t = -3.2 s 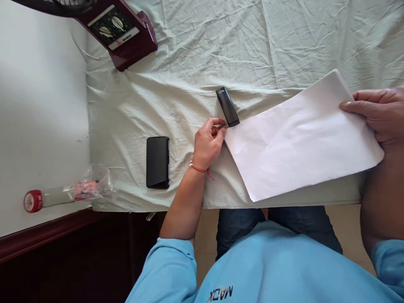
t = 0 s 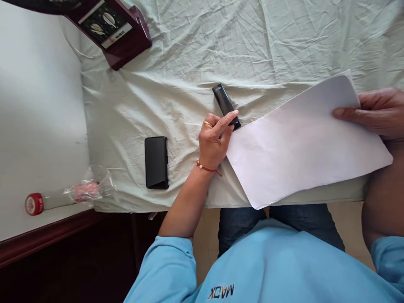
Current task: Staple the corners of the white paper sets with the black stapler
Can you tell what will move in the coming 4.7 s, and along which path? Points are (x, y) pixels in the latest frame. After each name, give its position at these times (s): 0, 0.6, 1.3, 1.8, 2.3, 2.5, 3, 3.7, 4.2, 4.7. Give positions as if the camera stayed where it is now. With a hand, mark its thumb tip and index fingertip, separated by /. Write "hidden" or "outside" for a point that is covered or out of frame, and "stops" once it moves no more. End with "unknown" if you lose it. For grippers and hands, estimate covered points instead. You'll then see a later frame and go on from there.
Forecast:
stack of white paper sheets: (307, 145) (303, 136) (285, 102) (289, 99) (288, 99) (287, 105) (290, 121) (287, 121) (296, 127) (312, 126)
left hand: (237, 127)/(236, 113) (203, 116)/(204, 112) (219, 121)/(207, 134) (222, 123)/(213, 135) (211, 115)/(211, 136) (213, 115)/(211, 132) (213, 115)/(211, 135) (223, 122)/(225, 121) (195, 148)/(195, 130) (229, 156)/(225, 152)
right hand: (339, 116)/(329, 113) (348, 103)/(339, 100) (341, 92)/(337, 79) (344, 89)/(341, 72) (344, 87)/(338, 73) (352, 80)/(344, 72) (351, 89)/(339, 81) (339, 105)/(325, 101) (402, 113)/(390, 91) (353, 112)/(356, 92)

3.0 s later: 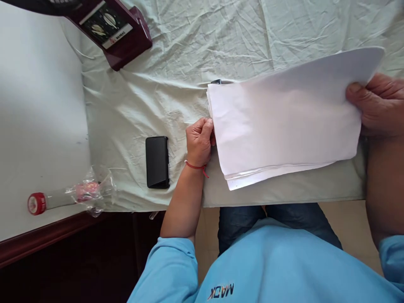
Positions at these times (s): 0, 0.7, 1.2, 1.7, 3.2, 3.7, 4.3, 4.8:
stack of white paper sheets: (289, 120) (286, 121) (295, 127) (311, 125) (291, 156) (284, 152) (284, 143) (290, 145)
left hand: (213, 115)/(211, 135) (223, 122)/(224, 121) (195, 148)/(195, 130) (229, 156)/(225, 151) (225, 138)/(228, 140) (224, 128)/(229, 132) (213, 124)/(212, 120) (215, 122)/(211, 116)
right hand: (350, 89)/(337, 81) (338, 105)/(324, 101) (399, 113)/(388, 91) (351, 112)/(354, 92) (340, 118)/(326, 121) (322, 104)/(320, 110) (324, 87)/(322, 97) (328, 93)/(325, 95)

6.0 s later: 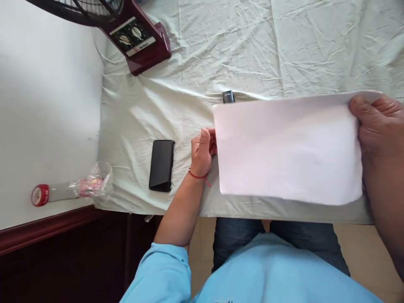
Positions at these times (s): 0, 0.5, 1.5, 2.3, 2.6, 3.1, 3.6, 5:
stack of white paper sheets: (290, 147) (279, 134) (287, 124) (283, 133) (282, 135) (281, 143) (286, 146) (272, 143)
left hand: (199, 128)/(224, 136) (216, 126)/(207, 143) (219, 128)/(209, 145) (212, 125)/(206, 142) (212, 125)/(208, 140) (209, 125)/(208, 140) (207, 125)/(205, 142) (203, 128)/(212, 134)
right hand: (352, 101)/(343, 100) (342, 111)/(331, 104) (345, 106)/(342, 92) (345, 104)/(336, 102) (342, 106)/(334, 102) (335, 110)/(329, 107) (338, 114)/(338, 109) (325, 122)/(326, 99)

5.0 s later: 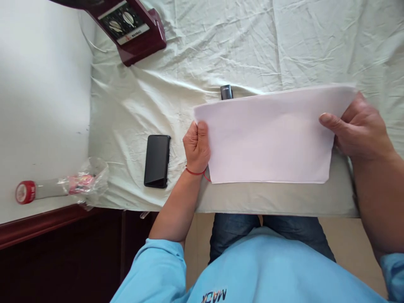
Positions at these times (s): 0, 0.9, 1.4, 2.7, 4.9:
stack of white paper sheets: (270, 138) (282, 160) (292, 110) (291, 148) (290, 128)
left hand: (201, 121)/(209, 128) (219, 152)/(225, 142) unknown

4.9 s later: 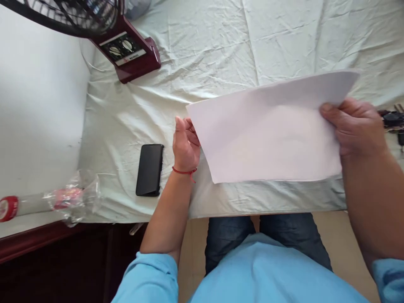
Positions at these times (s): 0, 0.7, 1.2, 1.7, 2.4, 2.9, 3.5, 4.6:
stack of white paper sheets: (270, 133) (261, 138) (262, 130) (258, 139) (263, 134) (262, 133) (256, 131) (257, 131)
left hand: (171, 115)/(203, 122) (210, 132)/(202, 141) (211, 131)/(206, 139) (201, 125)/(201, 138) (207, 128)/(197, 120) (201, 129)/(206, 131) (199, 125)/(197, 135) (207, 133)/(204, 123)
right hand: (321, 107)/(316, 101) (304, 109)/(299, 104) (312, 103)/(310, 95) (305, 109)/(301, 114) (307, 107)/(303, 106) (307, 107)/(302, 106) (303, 109)/(299, 100) (302, 112)/(308, 118)

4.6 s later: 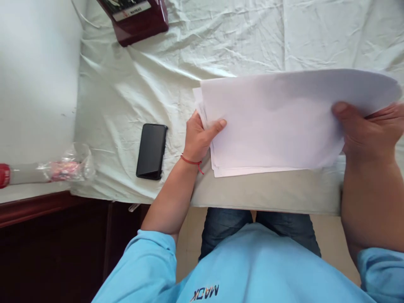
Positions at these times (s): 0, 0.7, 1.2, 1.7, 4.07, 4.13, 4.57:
stack of white paper sheets: (278, 123) (271, 86) (286, 139) (270, 159) (290, 105) (285, 116) (276, 145)
left hand: (220, 118)/(216, 107) (211, 138)/(208, 124) (206, 106)/(219, 108) (224, 126)/(227, 126) (218, 136)/(220, 131) (216, 131)/(221, 128) (221, 120)/(225, 117)
right hand: (338, 106)/(340, 115) (355, 128)/(357, 121) (335, 119)/(332, 113) (313, 123)/(306, 125) (337, 123)/(334, 109) (327, 126)/(325, 113) (321, 125)/(312, 129)

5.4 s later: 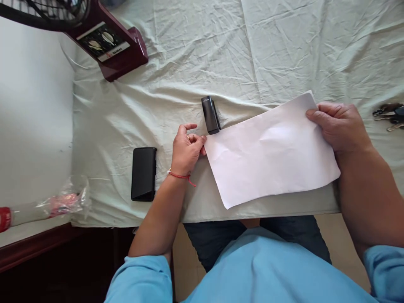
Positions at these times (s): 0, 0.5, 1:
stack of white paper sheets: (271, 151) (274, 149) (279, 148)
left hand: (207, 137)/(197, 127) (211, 130)/(206, 122) (208, 129)/(211, 116)
right hand: (308, 113)/(304, 118) (313, 111)/(307, 111) (315, 110)/(311, 113)

